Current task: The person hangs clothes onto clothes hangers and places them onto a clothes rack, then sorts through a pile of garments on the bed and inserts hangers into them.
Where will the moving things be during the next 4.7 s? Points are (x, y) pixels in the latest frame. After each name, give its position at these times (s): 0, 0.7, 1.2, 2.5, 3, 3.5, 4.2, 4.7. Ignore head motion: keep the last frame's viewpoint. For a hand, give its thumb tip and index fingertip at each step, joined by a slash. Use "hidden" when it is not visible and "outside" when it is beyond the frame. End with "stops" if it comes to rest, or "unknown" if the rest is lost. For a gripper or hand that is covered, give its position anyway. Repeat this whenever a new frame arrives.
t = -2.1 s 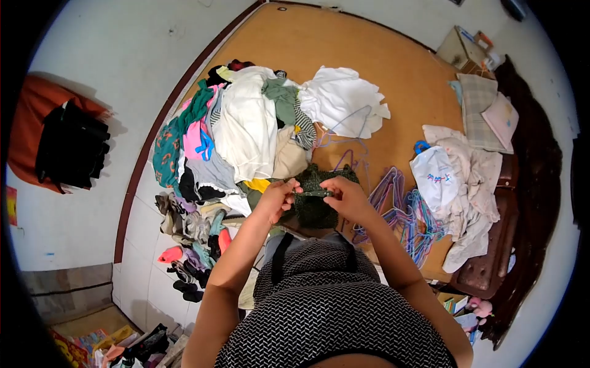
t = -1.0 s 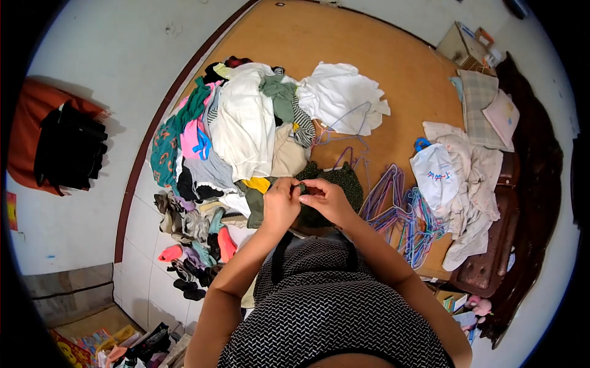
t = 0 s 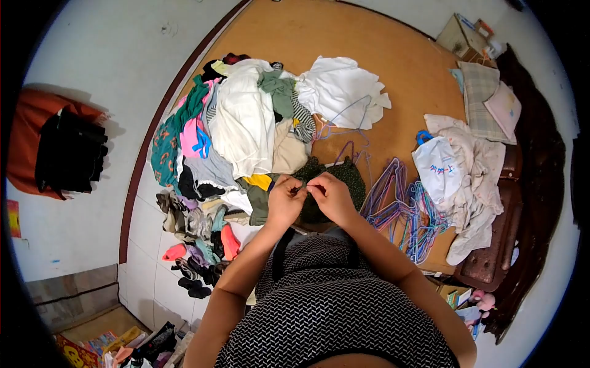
dark green polka-dot top: (328, 186) (328, 185) (328, 185) (327, 181) (328, 180) (330, 183) (334, 189) (357, 183)
left hand: (304, 190)/(300, 185) (305, 190)/(306, 190) (307, 191)/(307, 187) (322, 191)/(320, 184) (319, 194)/(318, 188) (314, 199)/(316, 193) (303, 192)/(302, 187) (311, 216)/(314, 205)
right hand: (311, 187)/(312, 183) (314, 191)/(313, 186) (314, 191)/(316, 188) (328, 189)/(329, 187) (322, 188)/(331, 191) (327, 193)/(333, 199) (375, 176)/(363, 176) (357, 209)/(349, 214)

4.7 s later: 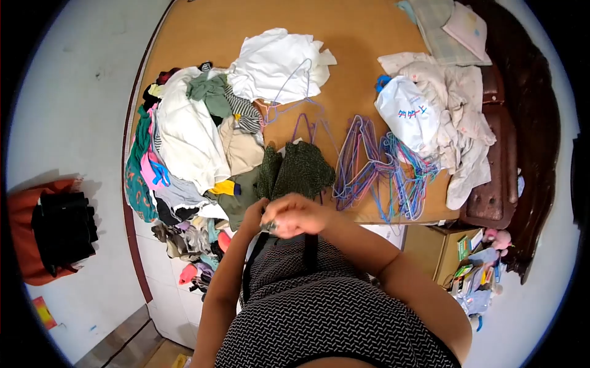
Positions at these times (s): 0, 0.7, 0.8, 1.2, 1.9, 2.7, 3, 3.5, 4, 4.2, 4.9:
dark green polka-dot top: (297, 172) (218, 212) (222, 213) (217, 192) (207, 216) (224, 201) (223, 207) (205, 203) (212, 143) (218, 140) (256, 187)
light blue hanger: (318, 120) (323, 146) (327, 139) (358, 86) (274, 102) (293, 82) (300, 122) (257, 143) (274, 90) (279, 83) (304, 137)
left hand: (270, 215)/(271, 202) (168, 228)/(166, 219) (177, 217)/(179, 208) (184, 187)/(198, 190) (172, 190)/(168, 182) (172, 183)/(178, 179) (180, 173)/(185, 168) (170, 180)/(155, 172) (235, 194)/(221, 187) (254, 206)/(246, 195) (239, 185)/(217, 168)
right hand: (277, 221)/(270, 230) (328, 189)/(329, 180) (327, 179)/(329, 167) (339, 166)/(342, 147) (207, 190)/(217, 186) (274, 132)/(277, 134) (305, 135)/(305, 133) (242, 159)/(236, 160) (225, 97)/(213, 93) (228, 80)/(227, 69) (261, 157)/(258, 146)

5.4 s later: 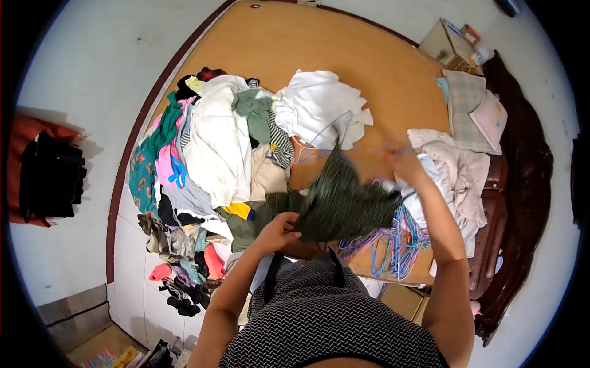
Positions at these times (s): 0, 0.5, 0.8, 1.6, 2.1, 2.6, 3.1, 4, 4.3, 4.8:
dark green polka-dot top: (343, 202) (353, 29) (325, 53) (331, 96) (327, 86) (147, 18) outside outside outside outside
light blue hanger: (369, 166) (370, 3) (311, 63) (314, 129) (313, 114) (220, 23) outside outside outside outside
white shirts on hangers: (321, 109) (321, 109) (321, 109) (321, 109) (306, 94) (268, 116) (250, 361) outside outside outside
light blue hanger: (330, 136) (330, 136) (330, 136) (335, 187) (330, 185) (336, 195) stops
left hand: (300, 236)/(297, 220) (293, 187)/(297, 179) (303, 161)/(305, 153) (308, 207)/(310, 201) (296, 203)/(297, 195) (211, 188)/(198, 173) outside outside outside outside
right hand: (379, 155)/(378, 144) (372, 1)/outside (321, 68)/(318, 64) (312, 151)/(308, 144) (319, 129)/(321, 124) (274, 89)/(290, 76) outside outside outside outside

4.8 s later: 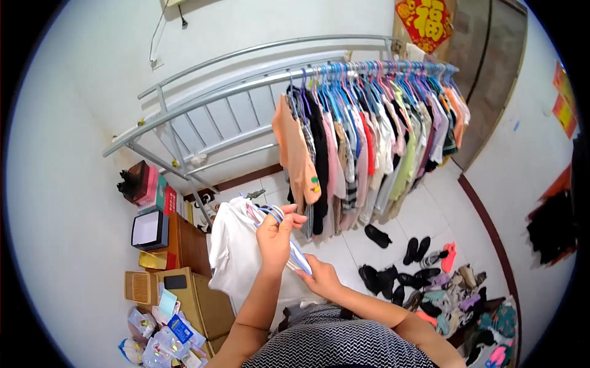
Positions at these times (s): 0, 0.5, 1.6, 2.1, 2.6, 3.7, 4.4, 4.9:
light blue hanger: (281, 230) (276, 117) (308, 107) (300, 119) hidden hidden hidden hidden
white shirts on hangers: (254, 253) (269, 160) (297, 154) (293, 162) (293, 162) hidden hidden hidden
left hand: (289, 214)/(292, 206) (265, 127)/(257, 111) (305, 108)/(305, 101) (301, 136)/(290, 119) (434, 306)/(449, 289) outside outside unknown
right hand: (299, 272)/(303, 258) (283, 151)/(287, 145) (311, 147)/(316, 141) (352, 226)/(353, 223) (387, 363)/(390, 360) outside outside unknown

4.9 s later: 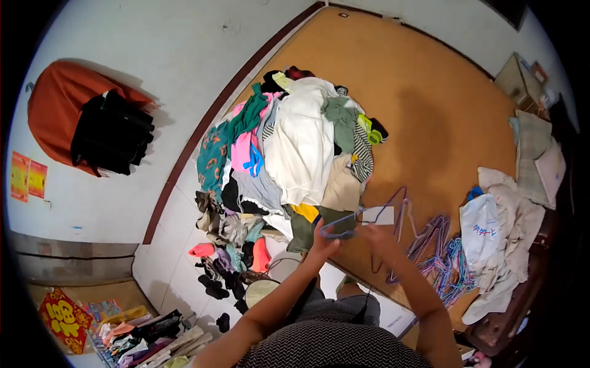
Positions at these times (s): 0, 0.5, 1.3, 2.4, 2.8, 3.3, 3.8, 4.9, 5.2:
light blue hanger: (355, 225) (297, 182) (302, 190) (332, 195) (334, 132) (365, 151) (407, 224) (393, 191) (381, 184)
green long-sleeved top: (247, 114) (247, 114) (247, 114) (259, 110) (300, 116) (349, 190) (337, 187) (375, 147) (369, 163)
teal garment with orange pattern: (213, 159) (213, 159) (220, 163) (359, 182) stops
white wire hanger: (417, 230) (398, 237) stops
left hand: (338, 241)/(333, 228) (295, 165)/(303, 161) (230, 154)/(224, 152) (272, 127)/(269, 119) (275, 98)/(287, 102) (313, 153)/(320, 146) (324, 154)/(331, 154) (328, 217)/(325, 198) (342, 236)/(341, 214)
right hand: (368, 239)/(359, 231) (326, 218)/(334, 219) (320, 222)/(321, 223) (337, 237)/(338, 244) (329, 179)/(344, 167) (381, 180)/(388, 179) (424, 239)/(426, 220) (420, 168)/(414, 188) (380, 183)/(382, 188)

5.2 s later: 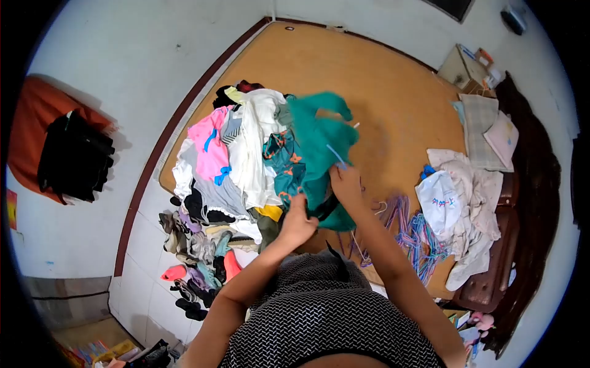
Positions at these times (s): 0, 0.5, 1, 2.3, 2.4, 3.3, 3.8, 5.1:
light blue hanger: (336, 161) (382, 181) (404, 125) (361, 162) stops
green long-sleeved top: (323, 152) (343, 210) (399, 123) (380, 135) stops
teal garment with orange pattern: (284, 164) (284, 164) (290, 152) (324, 155) (338, 168) (360, 160) (343, 169) (358, 200)
left hand: (310, 217)/(306, 197) (271, 188)/(269, 184) (278, 185)/(277, 177) (328, 191)/(335, 202) (331, 215)/(338, 225) (332, 182)/(338, 168) (308, 190)/(312, 178) (258, 188)/(265, 179)
right hand: (335, 161)/(338, 167) (395, 176)/(391, 178) (409, 126)/(404, 117) (344, 202)/(336, 203) (354, 192)/(343, 191) (375, 172)/(379, 161) (376, 155)/(369, 154) (341, 229)/(341, 231)

